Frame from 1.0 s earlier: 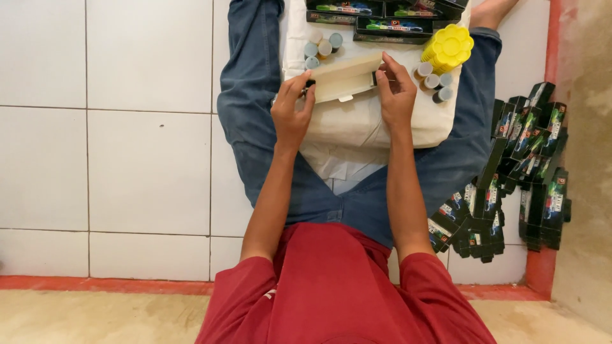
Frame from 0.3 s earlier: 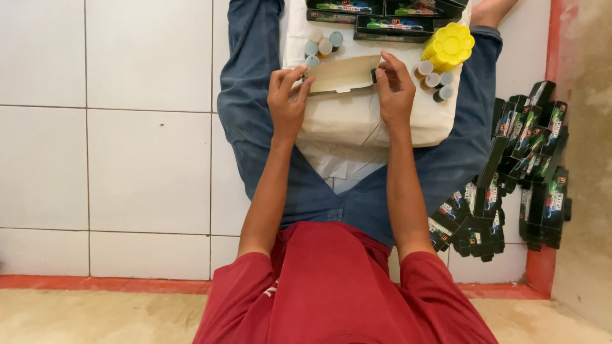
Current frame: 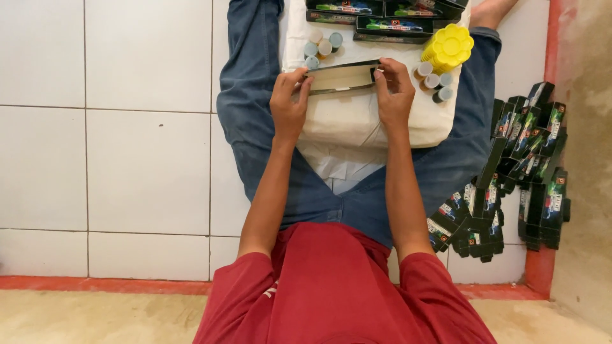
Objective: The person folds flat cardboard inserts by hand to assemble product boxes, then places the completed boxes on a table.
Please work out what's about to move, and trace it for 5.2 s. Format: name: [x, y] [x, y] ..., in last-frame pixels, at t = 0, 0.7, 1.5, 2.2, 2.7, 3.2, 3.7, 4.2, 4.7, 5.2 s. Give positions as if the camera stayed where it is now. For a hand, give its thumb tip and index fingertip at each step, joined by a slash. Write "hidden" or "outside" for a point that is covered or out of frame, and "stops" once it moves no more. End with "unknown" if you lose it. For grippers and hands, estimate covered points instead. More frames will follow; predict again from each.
black printed cardboard box: [342, 76] [340, 77] [341, 78] [341, 77] [339, 76] [342, 91] [369, 98] [542, 136] [528, 142] [529, 142]
left hand: [310, 81]/[306, 67] [312, 81]/[306, 71] [311, 85]/[312, 76] [316, 89]/[315, 81] [314, 92]/[312, 85] [316, 87]/[312, 84] [318, 85]/[322, 77] [326, 98]/[327, 97] [329, 99]/[329, 97] [331, 98]/[332, 98]
right hand: [375, 75]/[380, 61] [375, 78]/[375, 65] [373, 79]/[371, 71] [365, 83]/[370, 71] [364, 82]/[368, 72] [379, 91]/[376, 77] [408, 109]/[412, 97] [523, 156]/[533, 157] [500, 174]/[530, 171] [461, 218]/[479, 233]

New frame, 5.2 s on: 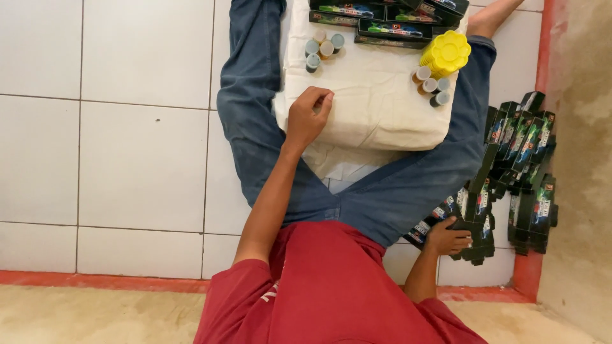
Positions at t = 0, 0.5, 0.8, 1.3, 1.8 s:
flat black-and-white cardboard box blank: [432, 222] [431, 223] [446, 229] [565, 159] [381, 94]
right hand: [454, 218]/[471, 232] [453, 223]/[464, 231] [485, 226]/[494, 233] [565, 195]/[577, 205] [374, 143]/[372, 149]

